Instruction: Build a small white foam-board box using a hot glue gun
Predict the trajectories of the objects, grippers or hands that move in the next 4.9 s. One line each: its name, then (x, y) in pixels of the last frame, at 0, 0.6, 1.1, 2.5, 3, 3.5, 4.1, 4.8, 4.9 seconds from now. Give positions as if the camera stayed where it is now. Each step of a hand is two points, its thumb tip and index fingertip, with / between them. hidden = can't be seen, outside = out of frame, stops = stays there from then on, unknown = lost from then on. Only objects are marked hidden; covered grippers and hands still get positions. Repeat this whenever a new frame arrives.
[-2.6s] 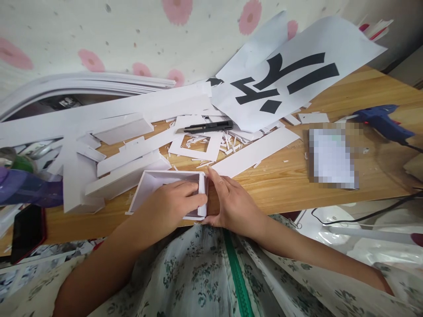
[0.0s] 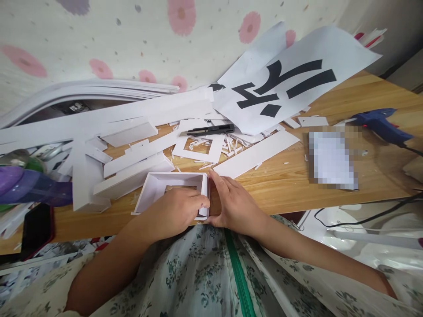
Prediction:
small white foam-board box: (172, 195) (172, 195) (173, 194) (169, 196) (173, 196) (174, 193) (179, 191) stops
blue hot glue gun: (379, 124) (379, 124) (379, 124) (379, 124) (385, 119) (399, 104) (281, 211) (265, 209) (265, 208)
left hand: (199, 205)/(203, 216) (204, 194)/(205, 199) (204, 194)/(205, 201) (202, 197)/(205, 202) (191, 219)/(192, 207) (191, 211)/(196, 210) (193, 208)/(199, 213) stops
right hand: (208, 217)/(207, 169) (208, 219)/(206, 170) (206, 218)/(207, 170) (205, 230)/(215, 165) (390, 123)/(390, 118) (399, 122)/(405, 104) (273, 230)/(266, 225) (258, 226)/(266, 230) (256, 224)/(272, 232)

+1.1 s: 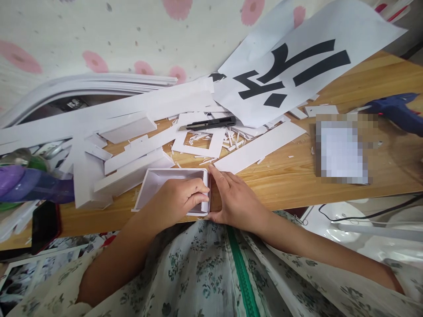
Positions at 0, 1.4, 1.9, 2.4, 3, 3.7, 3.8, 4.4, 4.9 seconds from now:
small white foam-board box: (172, 191) (168, 193) (172, 193) (173, 189) (179, 187) (179, 186) (179, 186) (180, 183) (173, 186)
blue hot glue gun: (399, 111) (399, 111) (406, 105) outside (285, 209) (266, 205) (266, 205) (274, 200) (193, 183)
left hand: (205, 191)/(206, 197) (202, 193)/(206, 198) (191, 215)/(192, 203) (191, 208)/(196, 207) (194, 204)/(200, 209) (190, 205)/(199, 211) (191, 205)/(200, 209) (200, 201)/(200, 201) (164, 218)/(165, 209)
right hand: (207, 213)/(207, 166) (206, 227)/(215, 160) (412, 109)/(411, 104) (422, 108)/outside (276, 228)/(269, 221) (259, 224)/(268, 227) (258, 222)/(275, 230) (263, 220)/(268, 220) (200, 211)/(212, 200)

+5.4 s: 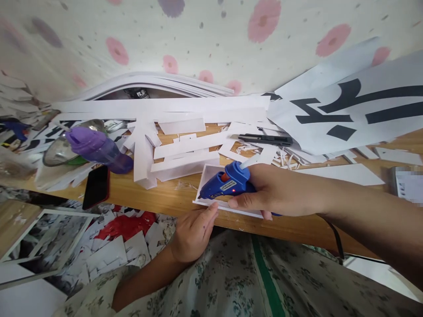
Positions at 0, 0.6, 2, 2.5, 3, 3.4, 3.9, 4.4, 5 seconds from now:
small white foam-board box: (226, 190) (232, 189) (252, 189) (292, 188) (307, 186) (277, 181) (269, 187) (264, 183) (262, 179)
blue hot glue gun: (228, 183) (313, 181) outside outside outside outside stops
left hand: (213, 214)/(219, 204) (216, 211)/(221, 203) (255, 199)/(286, 162) (281, 196)/(344, 164) (293, 197)/(370, 162) (286, 196)/(347, 163) (283, 199)/(339, 177) (282, 194)/(337, 170) (285, 190)/(325, 169)
right hand: (226, 209)/(222, 205) (303, 204)/(303, 206) outside unknown

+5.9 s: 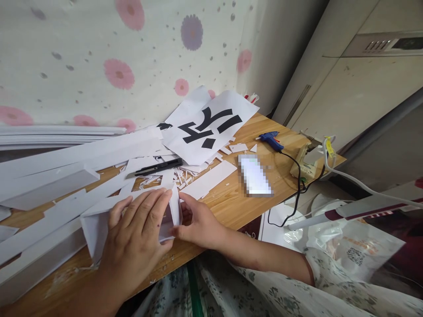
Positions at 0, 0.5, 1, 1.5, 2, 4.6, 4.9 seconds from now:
small white foam-board box: (132, 225) (131, 226) (136, 223) (137, 235) (136, 251) (157, 206) (148, 213)
blue hot glue gun: (270, 140) (270, 140) (270, 140) (270, 140) (270, 140) (243, 163) (189, 203)
left hand: (164, 219)/(170, 192) (163, 220)/(168, 193) (147, 233)/(140, 209) (149, 246)/(149, 226) (157, 262)/(151, 218) (148, 234)/(99, 202) (152, 239)/(80, 213)
right hand: (168, 234)/(168, 197) (164, 236)/(165, 200) (181, 249)/(175, 184) (174, 251)/(169, 186) (176, 265)/(168, 195) (226, 178)/(227, 172) (175, 224)/(180, 218)

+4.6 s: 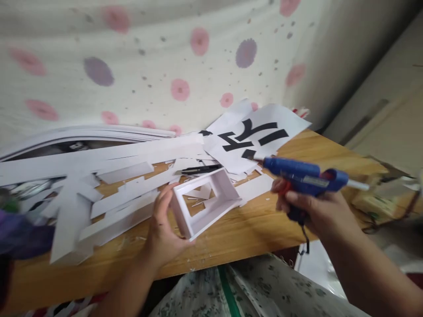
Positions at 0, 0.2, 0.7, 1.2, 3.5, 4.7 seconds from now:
small white foam-board box: (206, 203) (201, 207) (198, 214) (198, 215) hidden hidden
blue hot glue gun: (304, 180) (241, 206) (233, 209) (235, 210) (274, 196) (274, 212)
left hand: (194, 225)/(170, 189) (196, 230)/(166, 194) (200, 236)/(165, 205) (197, 233)/(164, 210) unknown
right hand: (279, 191)/(277, 185) (228, 221)/(227, 218) (220, 224)/(221, 220) (221, 224)/(223, 221) (260, 204)/(260, 204) (261, 224)/(265, 224)

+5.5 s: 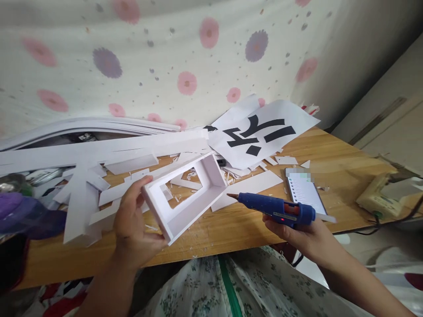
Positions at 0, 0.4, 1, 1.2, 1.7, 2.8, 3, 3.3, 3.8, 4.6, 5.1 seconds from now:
small white foam-board box: hidden (191, 187) (189, 187) (194, 190) (195, 194) (191, 201) (192, 202) (194, 204) (196, 206) (205, 230) (211, 232)
blue hot glue gun: (279, 210) (247, 236) (248, 236) (246, 227) (242, 217) (288, 220) (338, 191) (339, 154) (335, 161) stops
right hand: (264, 222)/(267, 222) (231, 243)/(241, 254) (233, 246)/(247, 254) (231, 240)/(239, 246) (224, 231)/(232, 236) (268, 227)/(267, 222) (313, 194)/(312, 198) (327, 158)/(330, 155) (288, 174)/(290, 135) (240, 257)/(239, 185) (243, 254)/(238, 195)

